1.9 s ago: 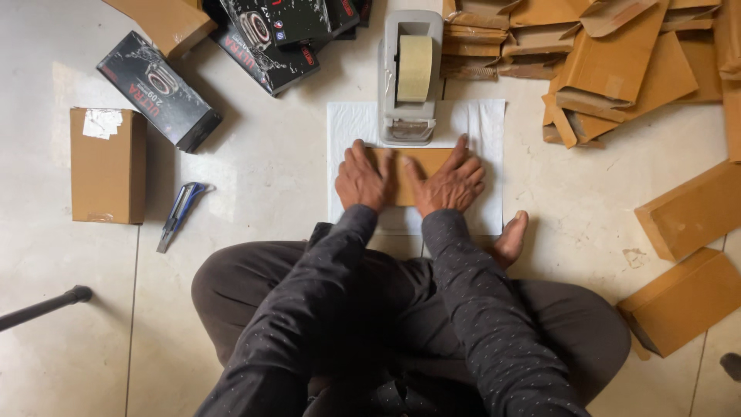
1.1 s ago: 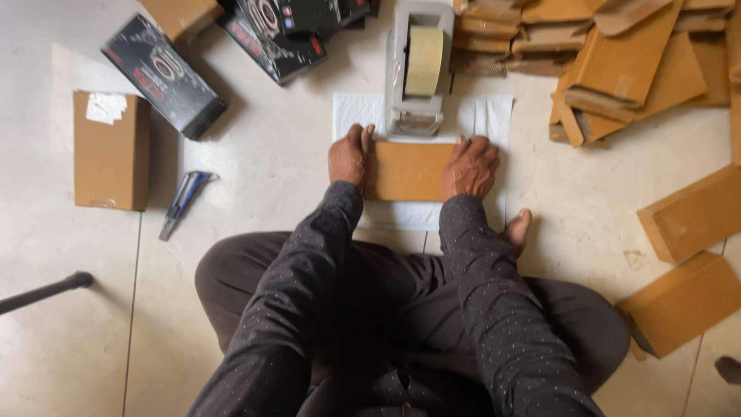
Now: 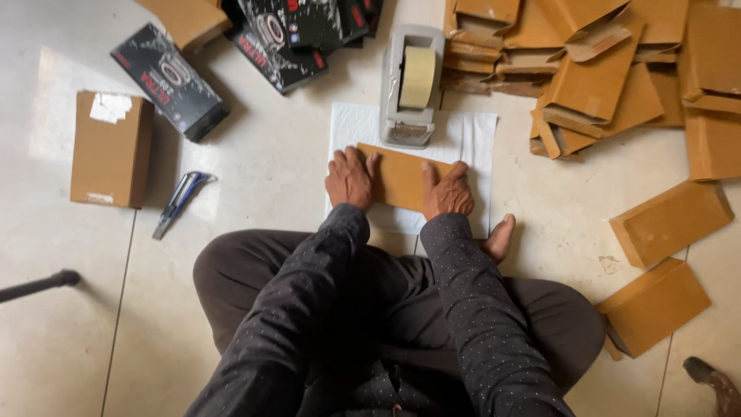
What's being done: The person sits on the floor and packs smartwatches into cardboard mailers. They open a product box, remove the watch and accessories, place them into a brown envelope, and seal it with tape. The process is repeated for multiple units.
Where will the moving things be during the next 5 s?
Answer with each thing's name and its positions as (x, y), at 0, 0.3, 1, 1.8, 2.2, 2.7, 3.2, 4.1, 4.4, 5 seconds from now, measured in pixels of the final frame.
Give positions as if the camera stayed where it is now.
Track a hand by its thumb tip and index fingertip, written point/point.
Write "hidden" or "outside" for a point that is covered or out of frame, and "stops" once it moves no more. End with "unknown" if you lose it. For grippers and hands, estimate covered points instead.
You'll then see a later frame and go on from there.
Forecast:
strip of clear tape: hidden hidden hidden hidden hidden hidden hidden (404, 129) (408, 133) (402, 152)
left hand: (377, 158)/(356, 161) (376, 153)/(355, 162) (386, 159)/(358, 167) (382, 157)/(355, 168) (381, 156)/(357, 166) (380, 157)/(359, 167) (427, 204)/(405, 152) (398, 175)/(399, 147) (398, 175)/(400, 150) (389, 145)/(397, 150)
right hand: (424, 169)/(459, 169) (473, 164)/(469, 169) (461, 169)/(460, 168) (434, 188)/(482, 177) (435, 187)/(457, 184) (434, 187)/(462, 179) (430, 187)/(458, 181) (410, 124)/(417, 131) (417, 120)/(420, 126) (410, 153)/(419, 149)

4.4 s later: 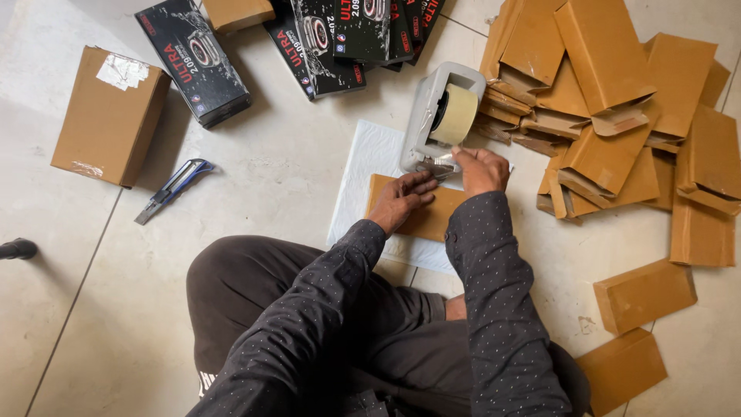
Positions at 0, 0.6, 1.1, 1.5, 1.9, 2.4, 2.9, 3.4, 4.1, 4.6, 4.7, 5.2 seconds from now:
strip of clear tape: (445, 159) (435, 176) (435, 175) (442, 197) (484, 223) (491, 218) (490, 214) hidden hidden hidden hidden hidden
left hand: (424, 196)/(428, 171) (430, 168)/(432, 173) (430, 172)/(425, 179) (445, 190)/(440, 193) (481, 216)/(482, 212) (484, 214)/(486, 210) (481, 208)/(496, 187) (471, 199)/(481, 179) (420, 193)/(370, 172) (420, 191)/(368, 176) (419, 190)/(368, 174) (412, 191)/(375, 178)
right hand: (457, 148)/(457, 154) (441, 178)/(449, 175) (441, 176)/(442, 181) (450, 201)/(470, 190) (494, 234)/(492, 232) (534, 255)/(495, 228) (486, 223)/(506, 226) (484, 230)/(501, 223) (464, 214)/(476, 199) (456, 218)/(473, 203) (453, 215)/(466, 204) (494, 207)/(475, 206)

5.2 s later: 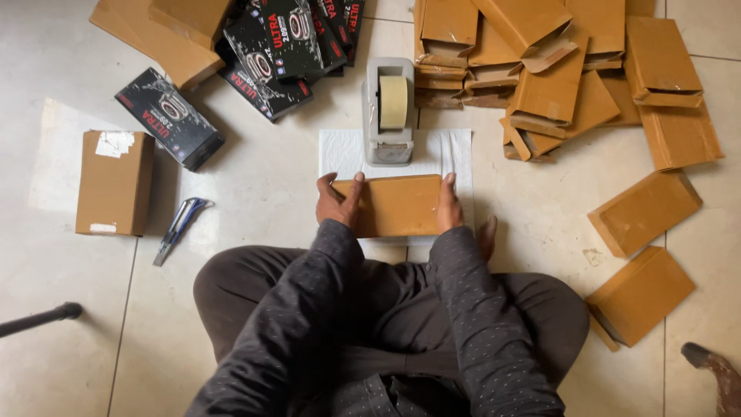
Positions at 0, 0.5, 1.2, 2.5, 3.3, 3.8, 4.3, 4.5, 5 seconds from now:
brown cardboard mailer: (391, 206) (390, 196) (387, 197) (389, 192) (386, 187) (388, 191) (389, 194) (391, 194) (384, 193)
left hand: (361, 174)/(332, 174) (351, 164)/(342, 170) (344, 194)/(338, 188) (371, 170)/(354, 168) (388, 175)/(351, 161) (388, 169)/(360, 174) (373, 166)/(362, 173) (385, 185)/(369, 157) (378, 229)/(364, 169)
right hand: (451, 170)/(442, 177) (450, 165)/(446, 181) (443, 184)/(435, 171) (388, 182)/(422, 167) (396, 179)/(419, 160) (396, 168)/(420, 173) (389, 185)/(415, 160) (392, 195)/(416, 163) (401, 221)/(405, 167)

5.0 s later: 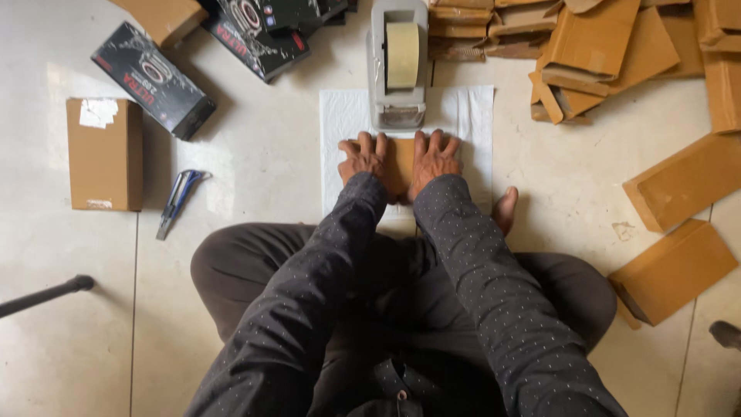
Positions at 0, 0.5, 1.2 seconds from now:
left hand: (392, 206)/(377, 138) (398, 213)/(376, 143) (397, 160)/(377, 147)
right hand: (418, 197)/(424, 136) (409, 187)/(426, 136) (411, 160)/(431, 148)

